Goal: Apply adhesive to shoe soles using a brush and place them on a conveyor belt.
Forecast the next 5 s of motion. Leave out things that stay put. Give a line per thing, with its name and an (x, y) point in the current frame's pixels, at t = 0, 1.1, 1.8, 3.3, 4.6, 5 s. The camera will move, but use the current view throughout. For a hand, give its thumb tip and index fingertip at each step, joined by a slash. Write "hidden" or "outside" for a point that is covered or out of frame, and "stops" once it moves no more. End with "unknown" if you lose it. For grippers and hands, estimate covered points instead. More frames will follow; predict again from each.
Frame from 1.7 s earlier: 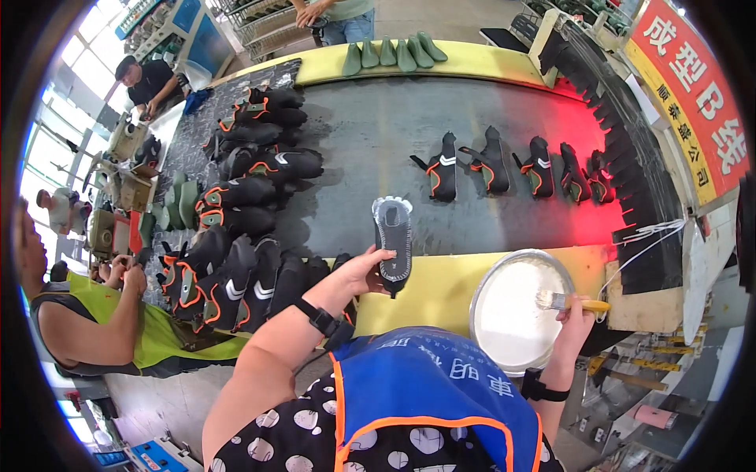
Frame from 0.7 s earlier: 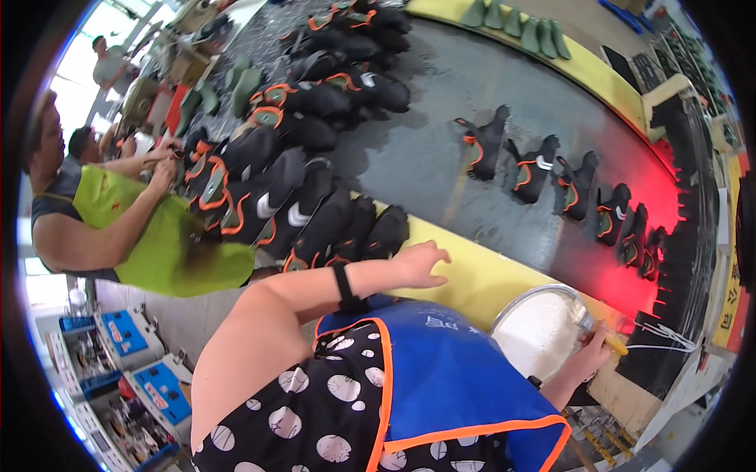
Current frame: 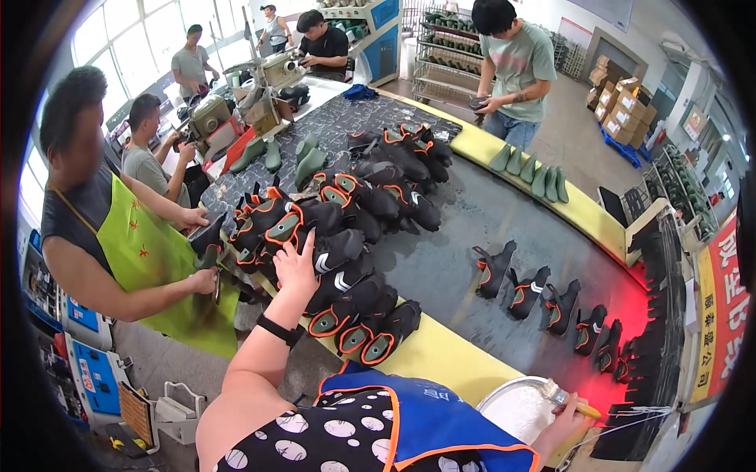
yellow-handled brush: (571, 401) (561, 447) (524, 450) (546, 449) (545, 454) (528, 447)
black shoe with orange trim: (331, 251) (444, 363) (474, 367) (491, 416) (504, 411) (503, 405)
left hand: (308, 276)/(311, 234) (426, 382)/(439, 348) (469, 360)/(471, 359) (500, 403)/(488, 407) (492, 408)/(507, 393) (495, 401)/(505, 387)
right hand: (576, 394)/(567, 403) (570, 440)/(562, 435) (521, 445)/(521, 447) (540, 443)/(544, 443) (544, 442)/(539, 449) (531, 436)/(524, 445)

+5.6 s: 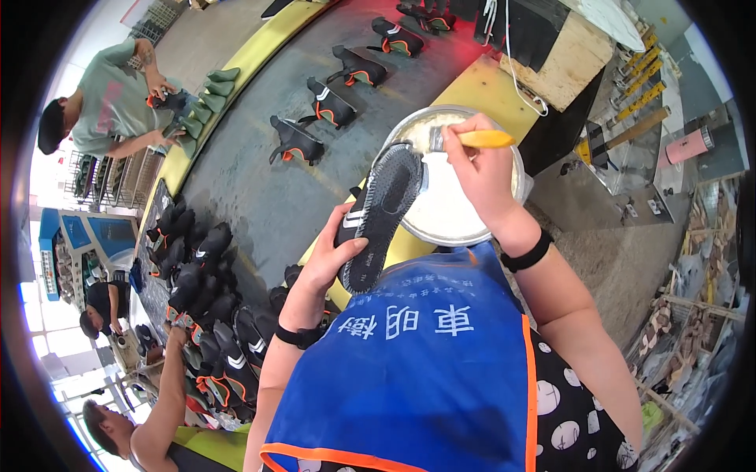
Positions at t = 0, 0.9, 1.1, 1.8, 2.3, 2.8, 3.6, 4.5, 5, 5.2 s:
yellow-handled brush: (464, 139) (473, 163) (481, 165) (384, 174) (478, 195) (563, 244) (570, 237) (551, 216) (547, 204) (533, 182)
black shoe with orange trim: (380, 217) (293, 198) (288, 182) (294, 158) stops
left hand: (366, 242)/(363, 207) (291, 196)/(279, 205) (292, 187)/(270, 188) (186, 285)/(183, 277) (322, 203)/(322, 182) (497, 213)/(499, 198) (504, 212)/(501, 200) (489, 202)/(485, 196) (462, 190)/(460, 191) (403, 190)/(408, 195)
right hand: (443, 138)/(453, 144) (461, 161)/(468, 164) (472, 160)/(478, 163) (377, 173)/(383, 173) (465, 188)/(469, 195) (559, 233)/(558, 239) (568, 227)/(566, 233) (550, 207)/(545, 203) (543, 194)/(539, 189) (524, 177)/(523, 173)

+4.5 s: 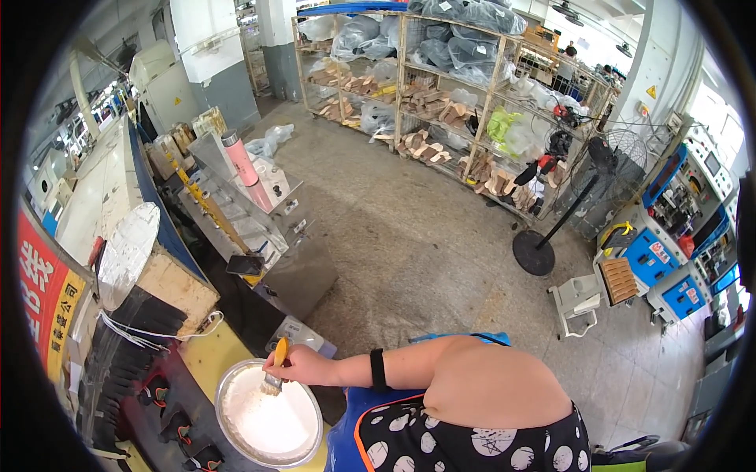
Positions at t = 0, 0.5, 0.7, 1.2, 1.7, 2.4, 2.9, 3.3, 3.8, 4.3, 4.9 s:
yellow-handled brush: (278, 366) (271, 365) (256, 376) (260, 408) (246, 393) (244, 418) (244, 422) (266, 438) (250, 440) (241, 442) (242, 422)
black shoe with orange trim: hidden hidden hidden outside outside (299, 471) outside outside outside outside outside
left hand: (286, 394)/(284, 393) (279, 413)/(283, 411) (283, 455)/(290, 449) outside outside outside/(296, 464) outside/(289, 470) outside outside outside/(315, 470) outside
right hand: (268, 370)/(269, 369) (261, 372)/(261, 371) (251, 386)/(250, 383) (263, 413)/(260, 405) (248, 404)/(246, 398) (251, 428)/(247, 425) (245, 433)/(248, 427) (262, 447)/(268, 438) (252, 449)/(248, 443) (250, 449)/(244, 449) (244, 431)/(247, 422)

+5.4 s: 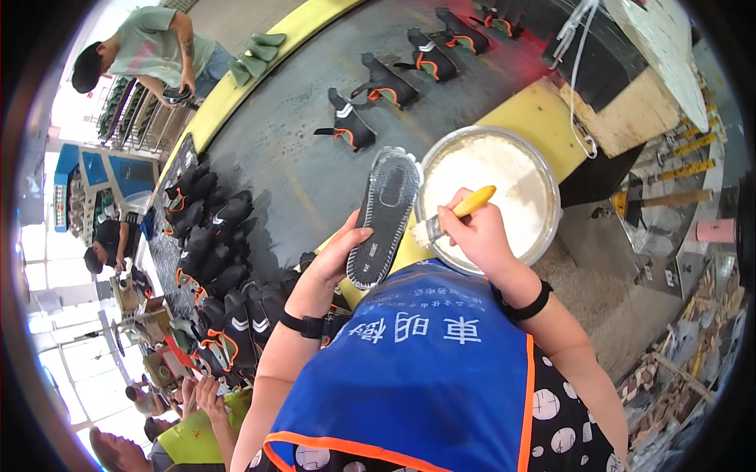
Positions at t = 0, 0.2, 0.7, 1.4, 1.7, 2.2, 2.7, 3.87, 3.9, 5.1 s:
yellow-handled brush: (455, 214) (480, 198) (517, 204) (440, 170) (447, 190) (493, 207) (497, 210) (506, 244) (513, 235) (519, 209)
black shoe with orange trim: (383, 218) (328, 208) (314, 154) (331, 134) stops
black shoe with orange trim: hidden hidden hidden (230, 290) (234, 286) (367, 248) (373, 241) (433, 258) (433, 259) (421, 243)
left hand: (367, 231)/(382, 209) (326, 215)/(352, 213) (331, 163)/(306, 155) (248, 284)/(221, 273) (249, 294)/(222, 273) (366, 254)/(344, 230) (380, 265)/(355, 231) (417, 263)/(432, 240) (416, 264)/(431, 240) (398, 262)/(411, 216)
right hand: (443, 211)/(452, 219) (469, 192)/(475, 201) (511, 196)/(516, 204) (434, 163)/(440, 170) (436, 183)/(443, 189) (485, 199)/(489, 205) (491, 211)/(501, 211) (492, 248)/(495, 240) (497, 242)/(501, 235) (505, 201)/(517, 209)

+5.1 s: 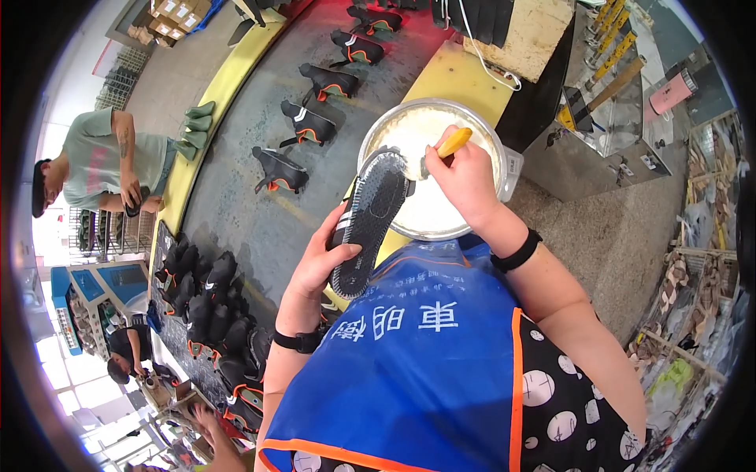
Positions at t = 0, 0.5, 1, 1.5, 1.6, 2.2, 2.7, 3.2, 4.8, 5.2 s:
yellow-handled brush: (441, 152) (420, 187) (430, 133) (394, 144) (407, 139) (459, 134) (430, 124) (426, 164) (462, 152) (457, 158)
black shoe with orange trim: (370, 223) (366, 220) (374, 219) (360, 237) (348, 237) (262, 210) (266, 190) stops
black shoe with orange trim: (205, 310) (205, 310) (205, 310) (205, 310) (205, 310) (205, 310) (205, 310) (197, 298) (344, 254) (353, 244)
left hand: (355, 248)/(356, 206) (358, 242)/(353, 201) (364, 250)/(356, 198) (335, 252)/(358, 226) (325, 254)/(344, 227) (273, 210)/(253, 215) (192, 270)/(184, 268) (184, 312)/(175, 304) (335, 262)/(350, 260) (332, 257)/(346, 229)
right hand: (424, 151)/(440, 154) (403, 185)/(424, 190) (417, 133)/(431, 136) (388, 163)/(389, 155) (399, 148)/(402, 142) (452, 132)/(457, 131) (424, 125)/(429, 123) (418, 166)/(425, 159) (445, 156)/(449, 154) (448, 162)/(453, 157)

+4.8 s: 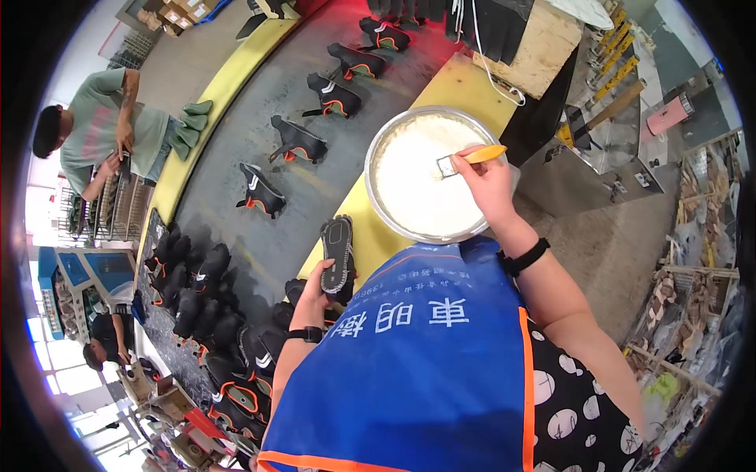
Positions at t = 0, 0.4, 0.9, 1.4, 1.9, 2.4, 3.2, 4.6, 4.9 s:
yellow-handled brush: (469, 159) (463, 165) (445, 193) (461, 173) (462, 169) (437, 203) (419, 173) (443, 133) (405, 146)
black shoe with orange trim: (338, 256) (354, 243) (386, 243) (390, 244) (384, 237) (379, 223) (378, 241) (249, 211) (249, 211)
left hand: (333, 262)/(347, 261) (337, 253)/(351, 227) (372, 248)/(384, 224) (369, 248)/(394, 233) (363, 249)/(378, 216) (364, 238)/(362, 202) (352, 245)/(382, 232) (293, 241)/(282, 240) (336, 309)/(319, 321)
right hand: (452, 162)/(456, 160) (455, 168)/(460, 164) (436, 206)/(437, 198) (448, 181)/(455, 176) (447, 168)/(460, 173) (427, 197)/(440, 204) (411, 183)/(410, 176) (437, 133)/(440, 131) (401, 146)/(402, 143)

